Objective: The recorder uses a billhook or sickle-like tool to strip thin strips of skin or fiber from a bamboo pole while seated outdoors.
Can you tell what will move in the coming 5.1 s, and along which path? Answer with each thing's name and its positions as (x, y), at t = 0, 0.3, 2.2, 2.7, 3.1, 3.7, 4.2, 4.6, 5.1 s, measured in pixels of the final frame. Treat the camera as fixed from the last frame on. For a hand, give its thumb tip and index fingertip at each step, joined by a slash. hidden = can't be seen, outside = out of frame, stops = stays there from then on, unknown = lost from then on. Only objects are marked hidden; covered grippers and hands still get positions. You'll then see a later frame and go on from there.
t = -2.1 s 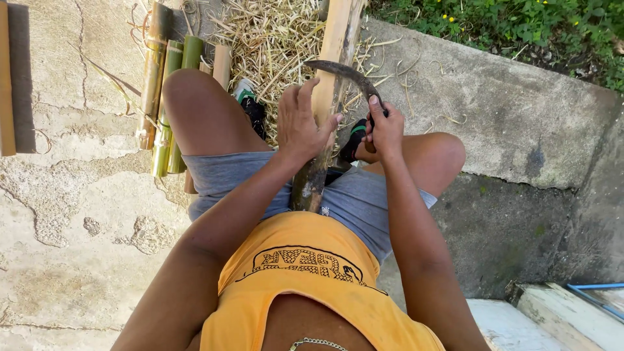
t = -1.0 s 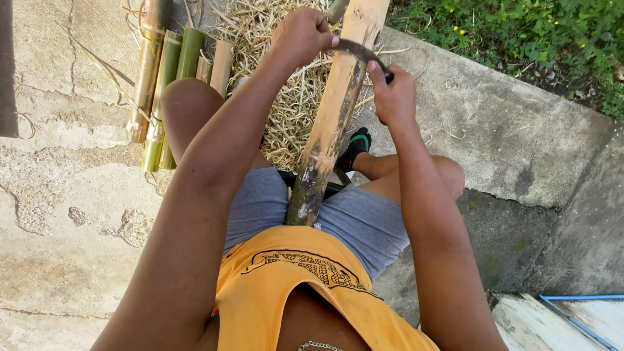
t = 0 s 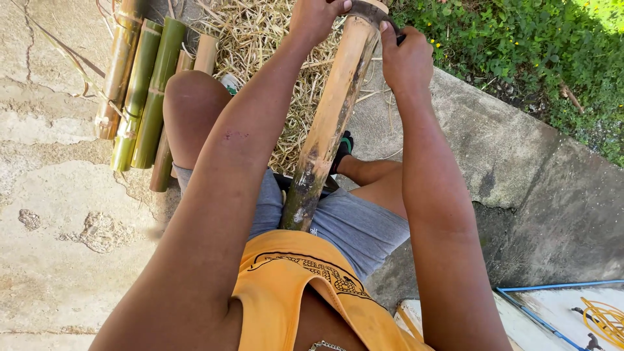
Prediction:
curved sickle with dark handle: (375, 14) (358, 67) (373, 38) (359, 90) (332, 157) (373, 48) (360, 66) (344, 140) (338, 139)
left hand: (349, 2)/(339, 5) (331, 51)/(323, 55) unknown
right hand: (385, 22)/(394, 44) (368, 71)/(379, 93) (381, 49)/(378, 72) (363, 98)/(364, 115) (337, 165)/(342, 174) (379, 60)/(379, 83) (367, 76)/(369, 97) (347, 146)/(353, 158) (341, 145)/(345, 159)

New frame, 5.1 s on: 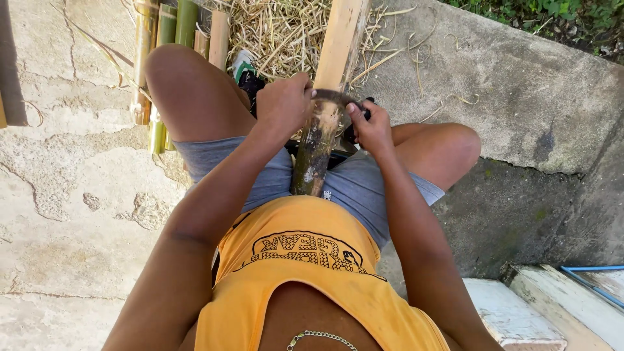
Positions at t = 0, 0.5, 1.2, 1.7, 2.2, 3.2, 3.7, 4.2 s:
curved sickle with dark handle: (344, 99) outside outside outside (359, 71) (375, 15) (372, 20) (348, 120)
left hand: (314, 90)/(306, 90) outside outside outside (337, 53)/(330, 55) (348, 1)/(339, 3) outside/(333, 2) (320, 109)/(309, 111)
right hand: (350, 106)/(357, 122) outside/(383, 7) outside/(378, 1) (378, 6)/(373, 29) (363, 78)/(360, 91) (382, 26)/(379, 49) (377, 31)/(376, 54) (352, 126)/(357, 133)

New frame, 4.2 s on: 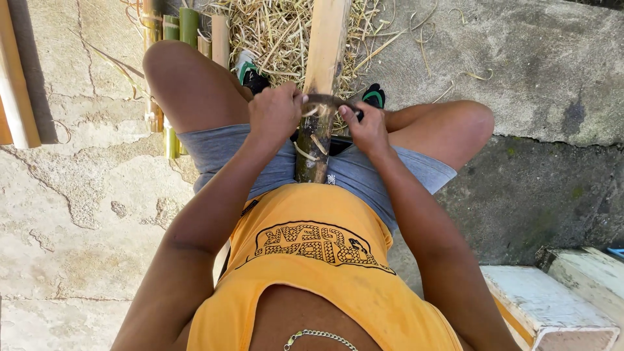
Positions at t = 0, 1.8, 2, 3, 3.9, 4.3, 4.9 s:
curved sickle with dark handle: (335, 102) outside outside outside outside (344, 32) outside
left hand: (304, 94)/(295, 98) outside outside outside/(303, 1) outside (307, 15)/(303, 23) outside
right hand: (341, 108)/(349, 116) outside outside outside/(365, 23) outside (358, 25)/(366, 49) outside

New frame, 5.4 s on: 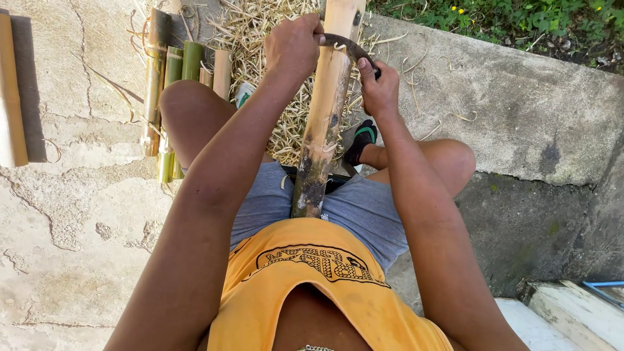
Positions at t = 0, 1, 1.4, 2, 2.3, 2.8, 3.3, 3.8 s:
curved sickle with dark handle: (354, 50) (333, 153) (354, 50) (332, 153) (378, 114) (390, 96) (361, 58) outside
long partly peeled bamboo pole: (326, 105) (326, 105) (326, 105) (326, 105) (326, 105) (335, 91) (326, 90) (326, 90)
left hand: (321, 33)/(318, 33) (300, 152)/(296, 153) (319, 36)/(316, 39) (301, 151)/(296, 150) (311, 123)/(293, 112) (343, 131)/(333, 110) (309, 75)/(292, 64) outside
right hand: (360, 59)/(363, 81) (341, 156)/(354, 165) (361, 57)/(369, 79) (340, 160)/(353, 166) (391, 144)/(376, 160) (403, 128)/(385, 143) (373, 71)/(370, 93) outside/(372, 22)

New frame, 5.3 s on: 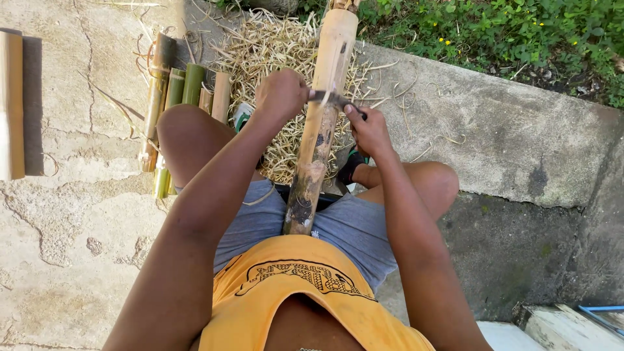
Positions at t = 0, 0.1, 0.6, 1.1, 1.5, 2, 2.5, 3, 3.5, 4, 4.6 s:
curved sickle with dark handle: (339, 101) (340, 104) (349, 31) (345, 72) (342, 116) (336, 168) (344, 124) (335, 148) (336, 138) (343, 92) (350, 31)
left hand: (314, 87)/(307, 93) (313, 93)/(307, 97) (320, 16)/(314, 18) (319, 57)/(313, 58) (314, 102)/(309, 105) (312, 160)/(306, 158) (315, 110)/(312, 113) (306, 137)/(304, 137) (308, 129)/(304, 129) (317, 78)/(315, 81) (326, 14)/(319, 17)
right hand: (347, 107)/(352, 125) (348, 105)/(355, 122) (354, 38)/(364, 61) (352, 79)/(360, 98) (348, 125)/(357, 139) (343, 179)/(351, 189) (352, 131)/(360, 148) (342, 155)/(352, 168) (344, 145)/(351, 162) (350, 100)/(351, 118) (357, 43)/(354, 63)

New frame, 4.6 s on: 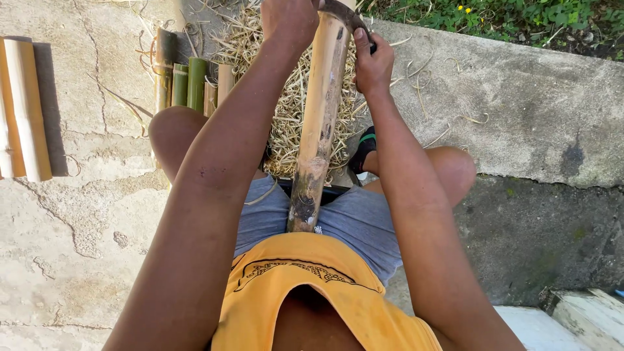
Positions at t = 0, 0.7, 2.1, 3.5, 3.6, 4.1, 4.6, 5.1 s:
curved sickle with dark handle: (351, 20) (343, 81) (342, 150) (361, 35) (354, 72) (364, 31) (359, 62) (350, 95)
left hand: (322, 2)/(314, 5) (317, 66)/(314, 67) (310, 141)/(306, 140) unknown
right hand: (359, 34)/(358, 55) (350, 94)/(350, 109) (347, 155)/(358, 162) (368, 51)/(368, 75) (364, 81)/(365, 105) (371, 40)/(378, 65) (367, 71)/(373, 94) (358, 104)/(374, 120)

